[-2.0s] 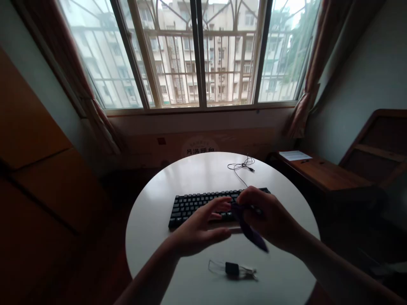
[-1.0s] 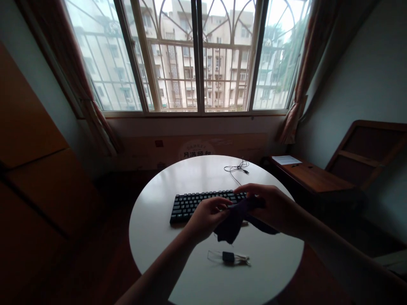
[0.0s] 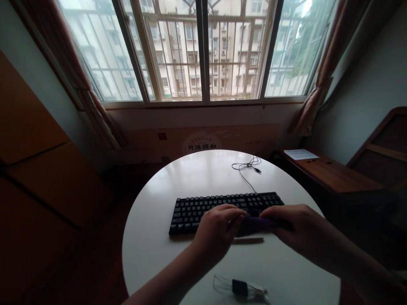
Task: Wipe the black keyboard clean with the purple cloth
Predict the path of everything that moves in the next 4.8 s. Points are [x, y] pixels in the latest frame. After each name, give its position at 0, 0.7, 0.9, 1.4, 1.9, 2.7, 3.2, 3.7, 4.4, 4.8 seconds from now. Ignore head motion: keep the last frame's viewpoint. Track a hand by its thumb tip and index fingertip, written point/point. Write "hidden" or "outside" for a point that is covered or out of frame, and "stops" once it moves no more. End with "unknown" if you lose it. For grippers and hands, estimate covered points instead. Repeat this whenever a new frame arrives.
purple cloth: [254, 225] [251, 221] [254, 226] [208, 217] [197, 194] [198, 195] [187, 206] [186, 206] stops
left hand: [244, 219]/[250, 219] [246, 225]/[242, 222] [247, 236]/[247, 223] [225, 199]/[225, 191] [194, 180]/[193, 175] [168, 175]/[169, 176] stops
right hand: [269, 228]/[260, 225] [262, 220]/[253, 224] [259, 225]/[252, 228] [215, 215]/[207, 205] [194, 192]/[200, 195] [192, 188]/[192, 190] [183, 201]/[180, 201] [181, 201]/[181, 202] [179, 203]/[177, 201] [179, 201]/[175, 194]

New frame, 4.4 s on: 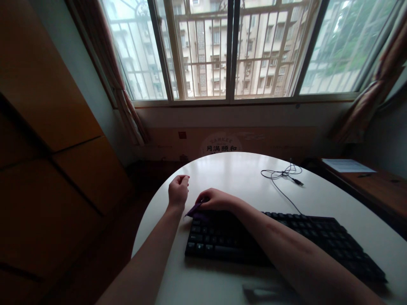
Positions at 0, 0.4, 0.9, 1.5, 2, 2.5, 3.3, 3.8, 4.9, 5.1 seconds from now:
purple cloth: [203, 216] [202, 214] [200, 217] [199, 219] [199, 213] [196, 219] [197, 217] [196, 222] [205, 211] [206, 216]
left hand: [188, 177]/[188, 179] [188, 177]/[189, 179] [188, 177]/[189, 179] [189, 177]/[189, 179] [188, 177]/[189, 179] [188, 177]/[189, 179] [188, 177]/[188, 179] [187, 177]/[187, 178] [201, 224]/[195, 219] [201, 225]/[194, 218]
right hand: [198, 209]/[195, 207] [198, 207]/[194, 197] [199, 208]/[193, 211] [199, 210]/[193, 212] [201, 206]/[195, 207] [199, 211]/[193, 215] [198, 209]/[195, 212] [198, 214]/[194, 219] [205, 205]/[203, 209] [204, 209]/[201, 213]

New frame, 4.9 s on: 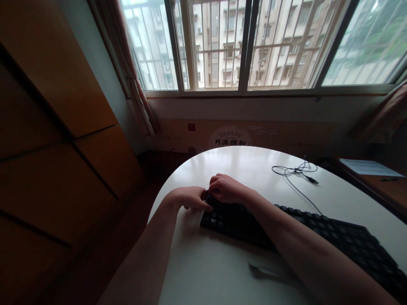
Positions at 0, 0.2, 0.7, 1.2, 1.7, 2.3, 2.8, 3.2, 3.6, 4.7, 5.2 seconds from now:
purple cloth: [212, 200] [213, 204] [214, 201] [217, 206] [242, 188] [238, 188] [235, 190] [227, 193] [234, 191] [226, 193] [243, 167]
left hand: [209, 211]/[203, 206] [209, 212]/[202, 205] [209, 213]/[200, 205] [204, 205]/[199, 200] [212, 188]/[211, 189] [212, 193]/[212, 196] [211, 194]/[213, 196] [216, 193]/[214, 196] [213, 194]/[213, 196] [213, 194]/[212, 196] [216, 192]/[210, 198]
right hand: [213, 194]/[211, 198] [212, 197]/[209, 201] [213, 191]/[213, 195] [209, 198]/[209, 202] [208, 203]/[205, 209] [208, 206]/[206, 212] [208, 212]/[204, 218] [201, 226]/[198, 233] [206, 214]/[202, 218] [205, 228]/[200, 233] [241, 141]/[238, 143]

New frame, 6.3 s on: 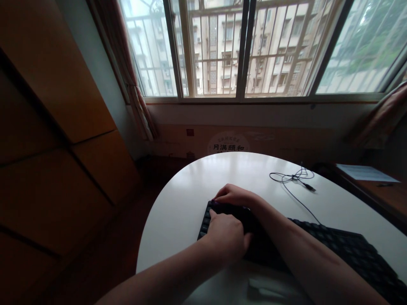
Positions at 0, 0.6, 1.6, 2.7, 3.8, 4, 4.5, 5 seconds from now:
purple cloth: [237, 211] [249, 199] [236, 210] [227, 207] [272, 197] [258, 203] [271, 201] [269, 216]
black keyboard: [284, 242] [284, 242] [284, 242] [284, 242] [281, 244] [283, 239] [288, 237] [295, 240]
left hand: [252, 234]/[237, 232] [252, 233]/[237, 232] [252, 233]/[241, 233] [249, 234]/[242, 235] [244, 210]/[237, 207] [249, 215]/[241, 198] stops
right hand: [216, 202]/[214, 204] [210, 198]/[208, 198] [225, 203]/[218, 202] [221, 202]/[213, 201] [273, 186]/[266, 184] [257, 199]/[251, 197] [250, 210]/[244, 208] [260, 207]/[259, 212]

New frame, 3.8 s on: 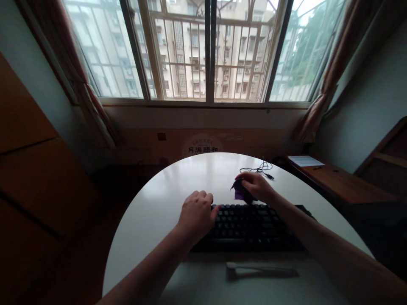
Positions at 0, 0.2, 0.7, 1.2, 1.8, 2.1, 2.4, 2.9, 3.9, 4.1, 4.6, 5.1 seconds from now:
purple cloth: [243, 191] [232, 199] [243, 194] [242, 209] [239, 207] [246, 194] [247, 193] [242, 198] [243, 193] [241, 209] [246, 194] [250, 196]
left hand: [220, 207]/[214, 207] [225, 212]/[217, 197] stops
right hand: [243, 182]/[237, 181] [231, 195]/[226, 195] [226, 206]/[220, 206] [234, 202]/[234, 207] [233, 203]/[232, 207] [226, 205]/[221, 207] [227, 207]/[220, 206] [243, 198]/[235, 200] [227, 204]/[219, 206] [236, 202]/[228, 204] [257, 202]/[249, 205] [263, 202]/[255, 206]

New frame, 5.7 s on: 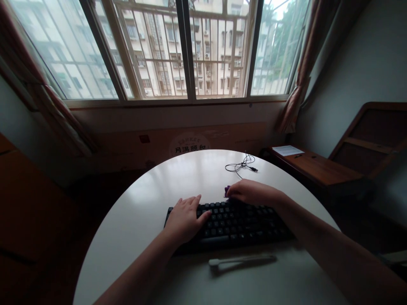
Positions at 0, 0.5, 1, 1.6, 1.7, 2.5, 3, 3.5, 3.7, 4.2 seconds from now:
purple cloth: [228, 192] [238, 194] [248, 196] [252, 185] [253, 186] [250, 202] [257, 206] [282, 206] [282, 210] [283, 211]
black keyboard: [233, 225] [226, 216] [220, 215] stops

